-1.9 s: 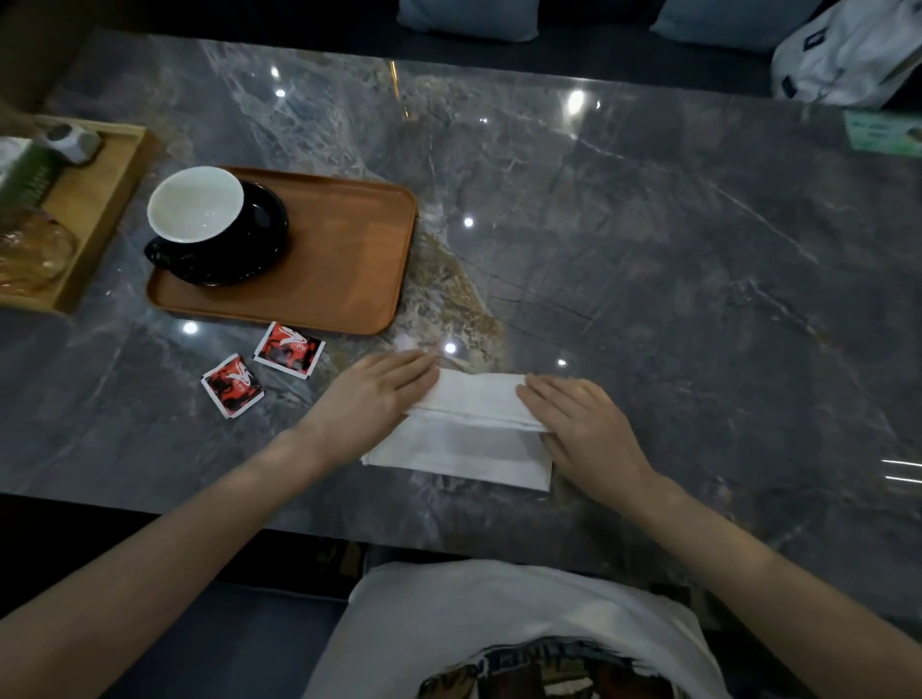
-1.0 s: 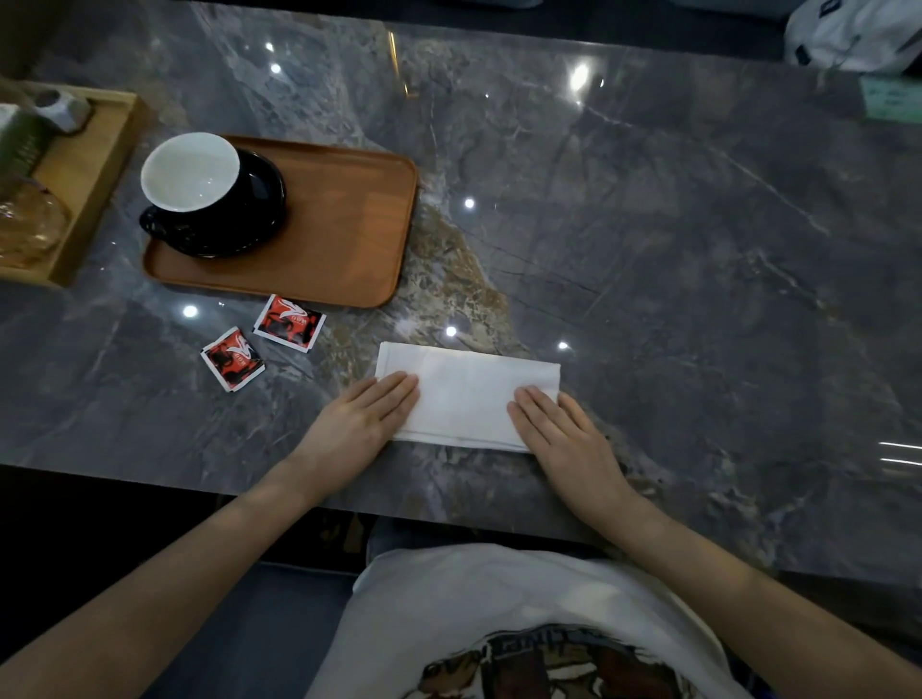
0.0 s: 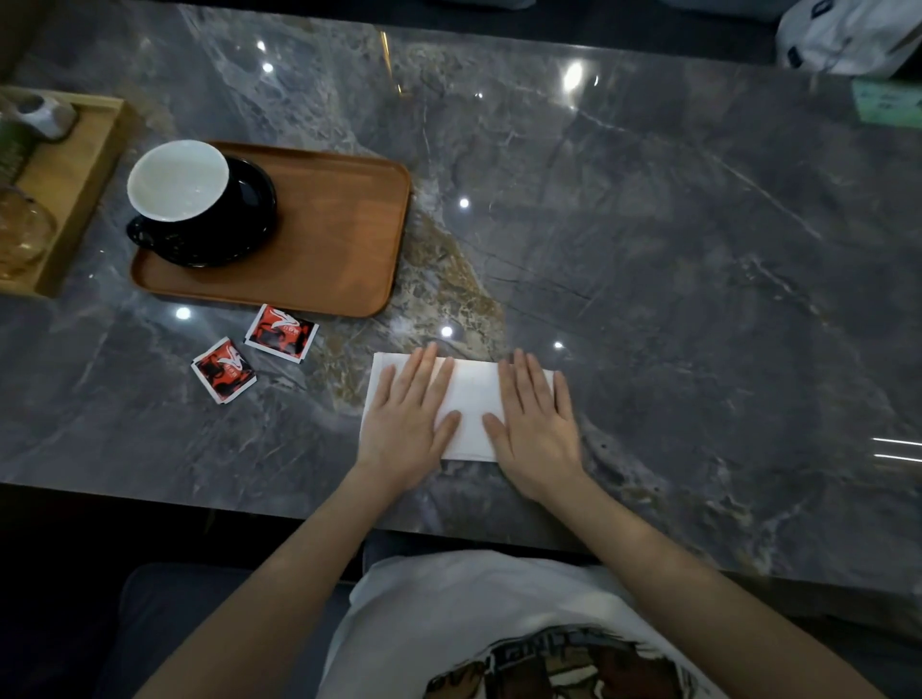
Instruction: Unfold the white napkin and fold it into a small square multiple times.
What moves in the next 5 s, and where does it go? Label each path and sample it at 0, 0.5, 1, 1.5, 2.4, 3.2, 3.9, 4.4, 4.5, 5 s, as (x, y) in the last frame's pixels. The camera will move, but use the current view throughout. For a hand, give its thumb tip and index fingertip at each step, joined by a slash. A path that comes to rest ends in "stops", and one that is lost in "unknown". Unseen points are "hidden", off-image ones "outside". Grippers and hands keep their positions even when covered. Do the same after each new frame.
white napkin: (467, 409) (463, 407) (463, 410) (465, 413) (420, 392) (403, 385) (412, 392) (399, 396) stops
left hand: (456, 408)/(444, 356) (479, 411)/(470, 361) (457, 413)/(438, 358) (452, 412)/(449, 371) (468, 447)/(442, 427) (385, 407)/(402, 422) (394, 417)/(372, 386) (359, 398)/(354, 397) (356, 398)/(350, 390) (361, 395)/(355, 398)
right hand: (485, 411)/(509, 361) (477, 413)/(494, 361) (520, 408)/(539, 361) (529, 396)/(538, 392) (471, 340)/(461, 358) (399, 334)/(443, 349) (385, 337)/(402, 353) (380, 338)/(396, 342) (385, 335)/(400, 339) (393, 341)/(396, 320)

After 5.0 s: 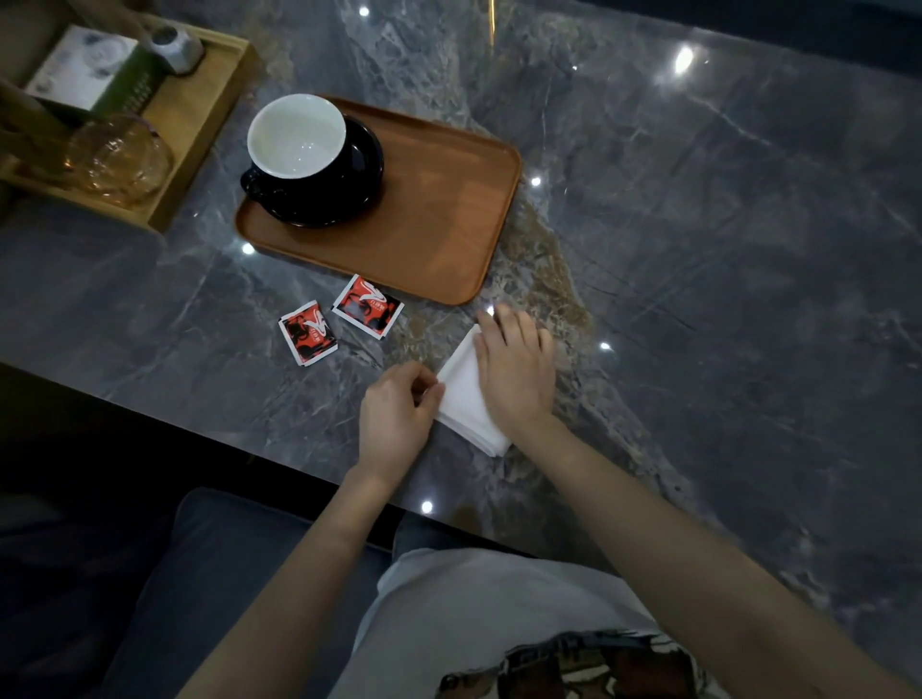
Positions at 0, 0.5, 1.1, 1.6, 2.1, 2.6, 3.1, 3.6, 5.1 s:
white napkin: (470, 393) (492, 388) (504, 395) (497, 395) (500, 400) (505, 377) (479, 222) (422, 224) (460, 172)
left hand: (437, 385)/(431, 387) (466, 398)/(473, 355) (484, 395)/(479, 342) (500, 410)/(479, 338) (508, 422)/(463, 336) (470, 357)/(424, 319) (449, 222)/(470, 212) (401, 191)/(417, 190) (443, 168)/(454, 140)
right hand: (477, 336)/(481, 313) (477, 403)/(492, 349) (505, 420)/(544, 377) (508, 378)/(518, 339) (483, 363)/(506, 365) (501, 340)/(506, 341) (518, 226)/(518, 208) (462, 196)/(442, 205) (482, 156)/(495, 141)

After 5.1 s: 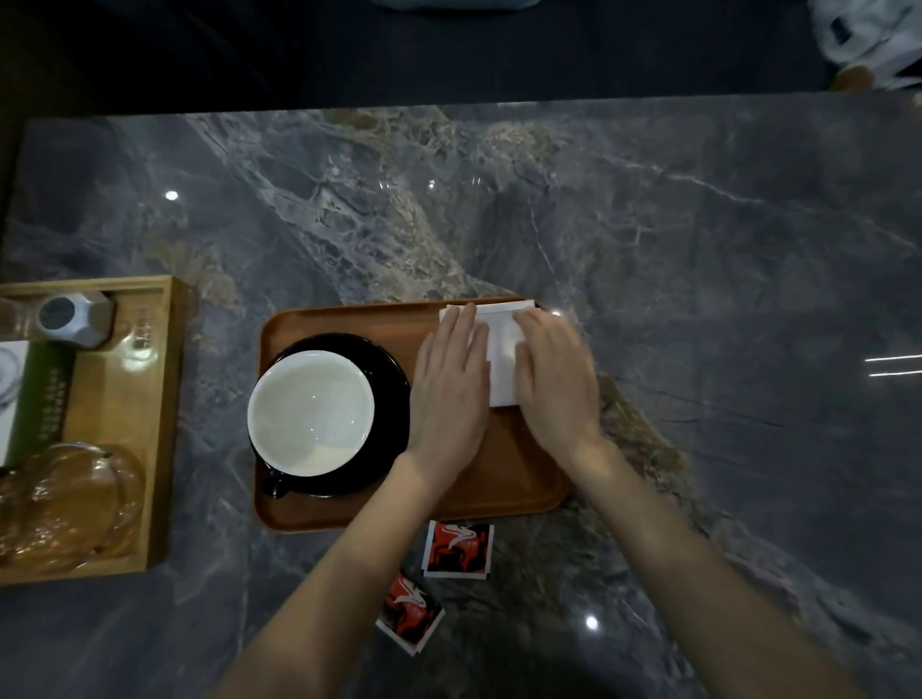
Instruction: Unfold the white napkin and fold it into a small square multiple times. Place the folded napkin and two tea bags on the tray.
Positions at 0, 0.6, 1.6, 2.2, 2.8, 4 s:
red and black tea bag: (408, 613) (408, 613) (403, 616) (405, 609) (472, 501) (517, 475)
red and black tea bag: (458, 549) (458, 549) (454, 548) (468, 554) (522, 474) (523, 479)
left hand: (480, 362)/(476, 323) (482, 371)/(473, 325) (407, 635)/(378, 582) (403, 605)/(390, 596) (457, 504)/(448, 462) (493, 459)/(490, 436)
right hand: (523, 340)/(523, 311) (506, 366)/(514, 321) (460, 569)/(472, 516) (476, 555)/(476, 540) (529, 467)/(526, 450) (536, 466)/(541, 429)

